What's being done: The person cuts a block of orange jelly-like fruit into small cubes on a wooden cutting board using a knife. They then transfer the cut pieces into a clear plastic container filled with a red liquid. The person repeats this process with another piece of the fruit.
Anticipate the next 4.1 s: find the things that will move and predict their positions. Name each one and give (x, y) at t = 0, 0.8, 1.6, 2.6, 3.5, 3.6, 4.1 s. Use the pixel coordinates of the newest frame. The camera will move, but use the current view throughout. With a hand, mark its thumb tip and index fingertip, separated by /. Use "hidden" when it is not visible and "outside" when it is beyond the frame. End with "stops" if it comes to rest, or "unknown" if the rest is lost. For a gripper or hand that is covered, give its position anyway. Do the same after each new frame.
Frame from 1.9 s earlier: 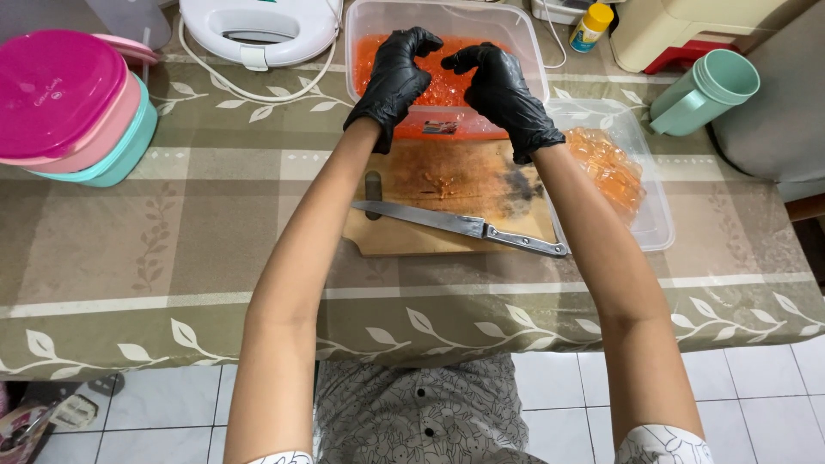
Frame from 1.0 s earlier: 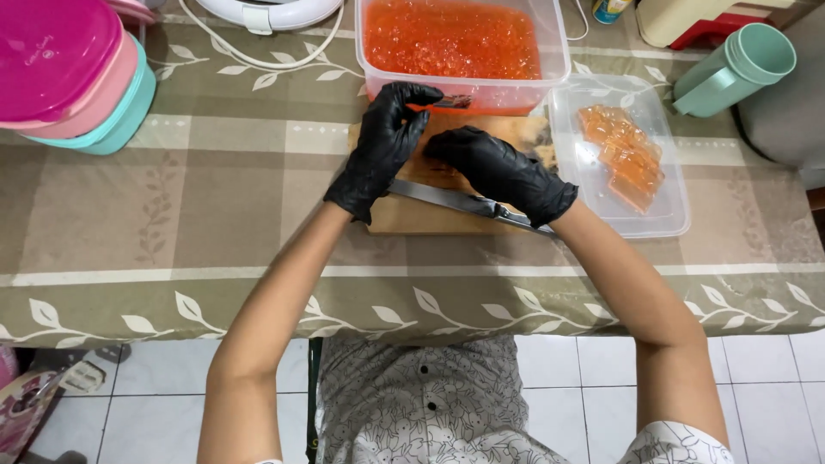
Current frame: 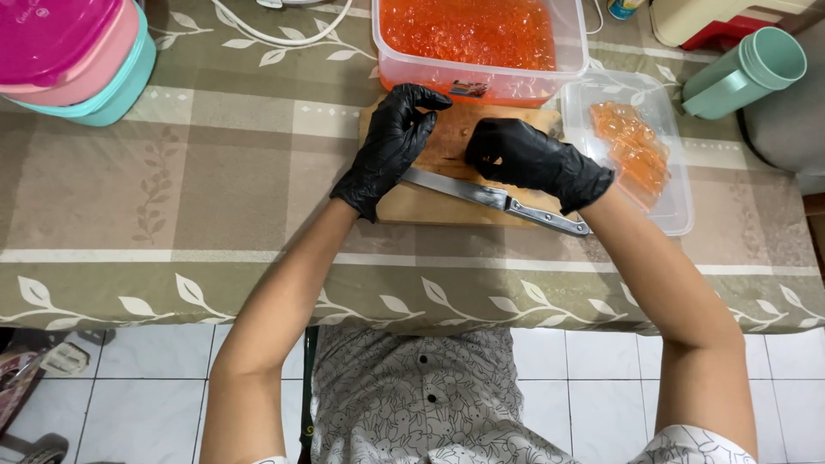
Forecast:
right hand: (520, 147)/(513, 155) (476, 119)/(506, 128) (488, 33)/(481, 27) (479, 169)/(481, 173) (483, 172)/(477, 158) (482, 169)/(473, 156) (478, 152)/(466, 141)

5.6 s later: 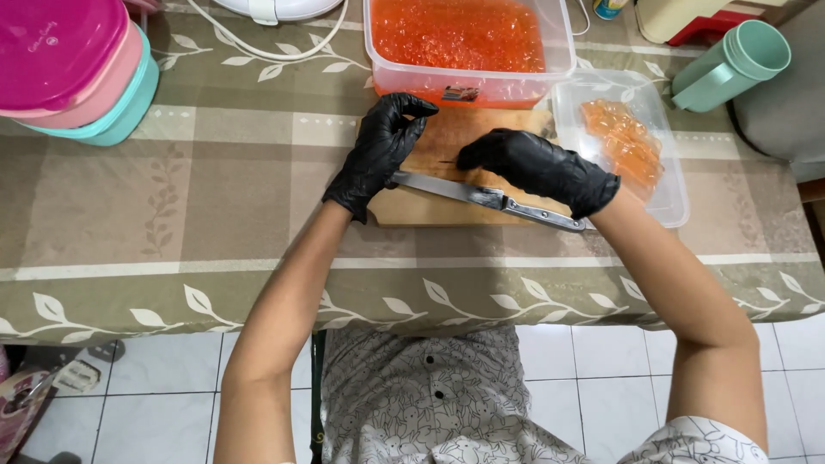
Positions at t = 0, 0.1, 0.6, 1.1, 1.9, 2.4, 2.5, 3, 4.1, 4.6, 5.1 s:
orange jelly slab: (637, 159) (637, 159) (637, 159) (637, 159) (637, 159) (637, 159) (637, 159) (637, 159) (645, 162) (635, 157) (500, 165)
small orange jelly bits: (474, 169) (480, 171) (494, 167) (479, 161) (489, 48) hidden hidden hidden hidden hidden hidden
left hand: (423, 112)/(431, 102) (422, 112)/(431, 103) (422, 113)/(431, 102) (424, 114)/(431, 103) (420, 118)/(431, 112) (434, 127)/(446, 119) (448, 132)/(463, 126) (600, 163)/(607, 156) (674, 144)/(678, 130) (652, 140)/(651, 129) (512, 138)/(510, 135)
right hand: (483, 164)/(464, 163) (489, 166)/(473, 167) (488, 172)/(491, 174) (484, 167)/(475, 155) (504, 39)/(482, 40) (617, 93)/(605, 84) (641, 109)/(636, 104) (653, 164)/(656, 149) (636, 174)/(647, 147) (637, 149)/(643, 135) (516, 158)/(513, 142)

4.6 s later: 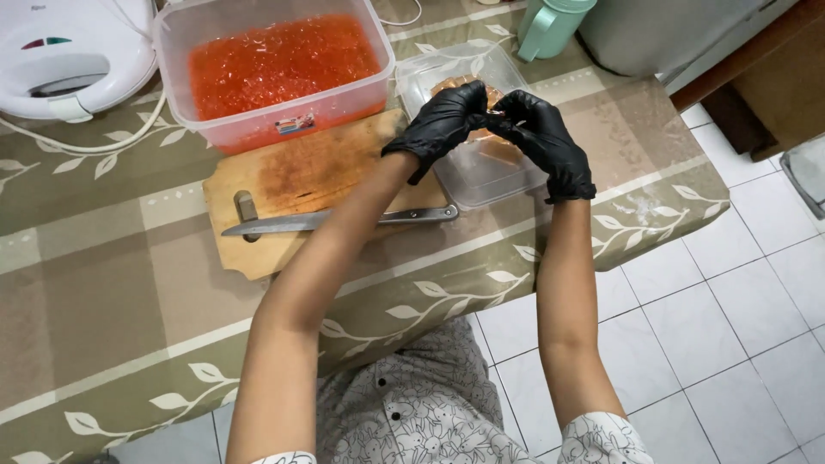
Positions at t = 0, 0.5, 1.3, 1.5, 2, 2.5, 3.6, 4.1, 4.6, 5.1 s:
steel kitchen knife: (340, 220) (340, 220) (340, 220) (340, 220) (328, 217) (348, 141) (359, 149) (368, 143) (364, 150) (362, 154)
orange jelly slab: (486, 130) (357, 182) (327, 188) (315, 191) (315, 191) (315, 181) (331, 180) stops
left hand: (493, 110)/(489, 100) (358, 154)/(356, 151) (306, 165)/(305, 160) (279, 168)/(282, 158) (248, 151)/(249, 152) (355, 182)/(335, 166) (391, 209)/(360, 181) stops
right hand: (485, 123)/(489, 106) (371, 171)/(363, 156) (343, 165)/(341, 153) (346, 217)/(339, 198) (353, 206)/(345, 204) (366, 139)/(358, 133) (371, 140)/(365, 140) (380, 138)/(376, 135) (378, 139)/(375, 141) (374, 143)/(370, 143)

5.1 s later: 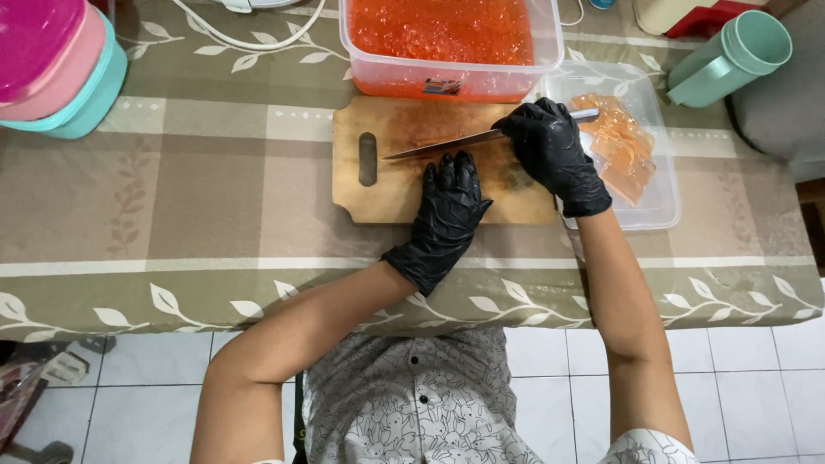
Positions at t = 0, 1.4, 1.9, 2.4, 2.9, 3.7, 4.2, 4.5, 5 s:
steel kitchen knife: (491, 135) (499, 141) (501, 140) (492, 144) (509, 140) (499, 150) (513, 144) (519, 142) (520, 146)
left hand: (487, 200)/(472, 162) (488, 200)/(471, 167) (487, 204)/(473, 170) (487, 205)/(472, 171) (489, 205)/(474, 172) (486, 208)/(473, 173) (490, 209)/(477, 174) (473, 155)/(461, 144) (439, 127)/(430, 104)
right hand: (507, 130)/(503, 128) (514, 138)/(509, 135) (517, 138)/(510, 136) (508, 140)/(501, 141) (524, 144)/(519, 140) (517, 149)/(510, 148) (528, 149)/(525, 145) (542, 142)/(536, 141) (538, 141)/(531, 144)

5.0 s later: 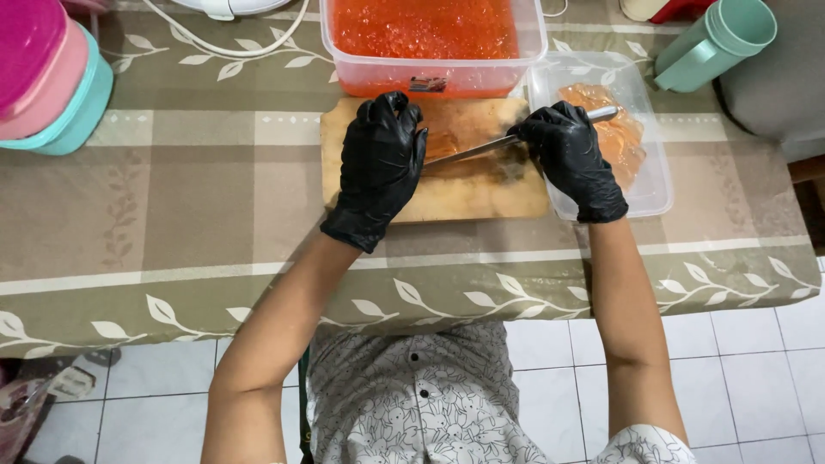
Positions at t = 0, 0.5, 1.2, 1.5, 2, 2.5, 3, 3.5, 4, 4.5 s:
steel kitchen knife: (508, 140) (530, 147) (498, 212) (494, 217) (488, 211) (487, 219) (490, 217) (479, 209) (485, 220) (479, 221)
left hand: (425, 126)/(414, 103) (409, 108)/(408, 82) (455, 155)/(443, 131) (451, 154)/(443, 129) (452, 150)/(441, 120) (450, 151)/(440, 125) (445, 155)/(437, 128) (447, 152)/(436, 123) (448, 151)/(436, 120) (441, 156)/(433, 129)
right hand: (525, 135)/(519, 138) (564, 151)/(540, 145) (502, 215)/(502, 199) (495, 219)/(495, 204) (487, 210)/(490, 196) (487, 222)/(493, 214) (494, 221)/(491, 209) (474, 205)/(488, 206) (482, 227)/(485, 212) (480, 227)/(482, 212)

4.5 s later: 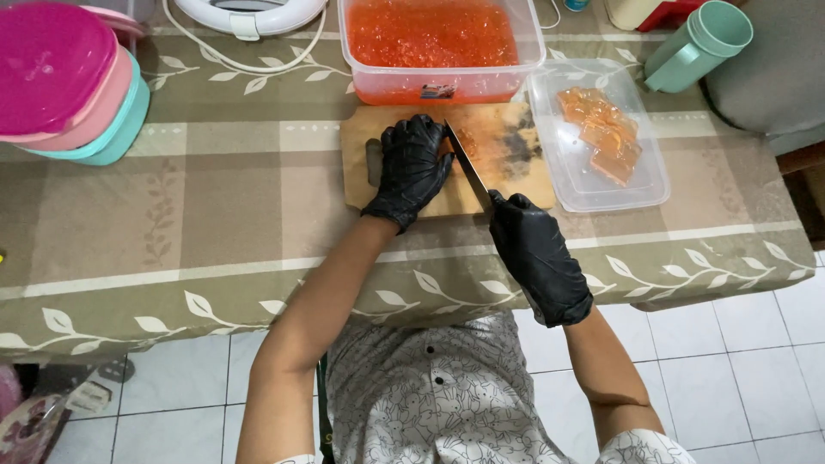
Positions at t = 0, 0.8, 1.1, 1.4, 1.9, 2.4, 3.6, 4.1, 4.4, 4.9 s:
steel kitchen knife: (490, 210) (495, 208) (487, 213) (484, 211) (483, 211) (488, 210) (484, 212) (477, 212) (470, 207) (482, 212)
right hand: (491, 215)/(492, 202) (498, 219)/(495, 199) (487, 216)/(494, 206) (480, 212)/(487, 202) (484, 220)/(485, 201) (488, 215)/(491, 196) (483, 219)/(484, 199) (476, 220)/(478, 203) (470, 212)/(471, 193) (484, 222)/(483, 203)

